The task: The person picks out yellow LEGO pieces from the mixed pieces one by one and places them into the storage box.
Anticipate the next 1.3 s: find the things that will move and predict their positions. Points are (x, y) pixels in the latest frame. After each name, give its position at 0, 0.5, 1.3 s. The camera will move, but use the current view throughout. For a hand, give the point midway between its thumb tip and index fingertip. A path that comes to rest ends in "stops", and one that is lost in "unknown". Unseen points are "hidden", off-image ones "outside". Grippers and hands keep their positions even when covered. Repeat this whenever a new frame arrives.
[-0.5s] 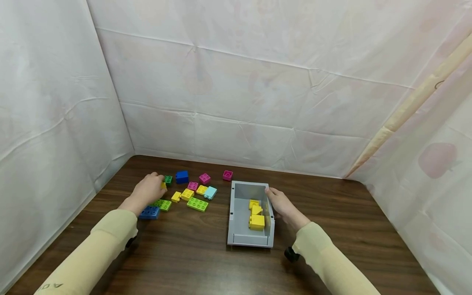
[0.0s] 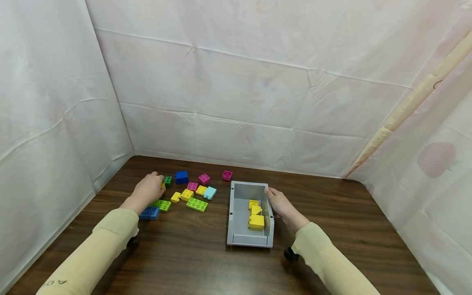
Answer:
tall yellow square LEGO brick: (162, 187) (163, 186) (176, 174)
left hand: (160, 187) (161, 186) (173, 177)

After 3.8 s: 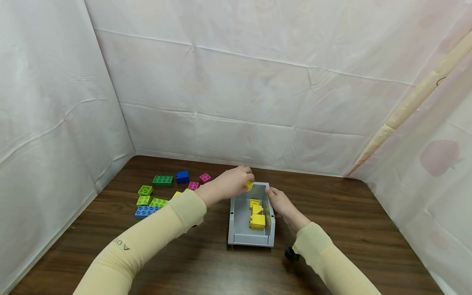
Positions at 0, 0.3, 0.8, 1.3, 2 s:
tall yellow square LEGO brick: hidden (249, 189) (246, 196) (246, 199) (245, 201)

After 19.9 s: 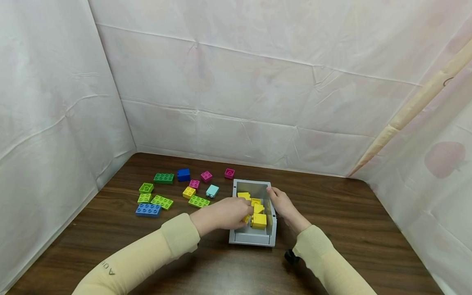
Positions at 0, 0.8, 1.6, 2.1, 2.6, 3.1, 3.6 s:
small narrow yellow LEGO brick: (246, 219) hidden hidden hidden (239, 226) stops
left hand: (248, 222) (245, 228) (246, 227) (246, 228) (249, 221) (236, 207) (211, 200)

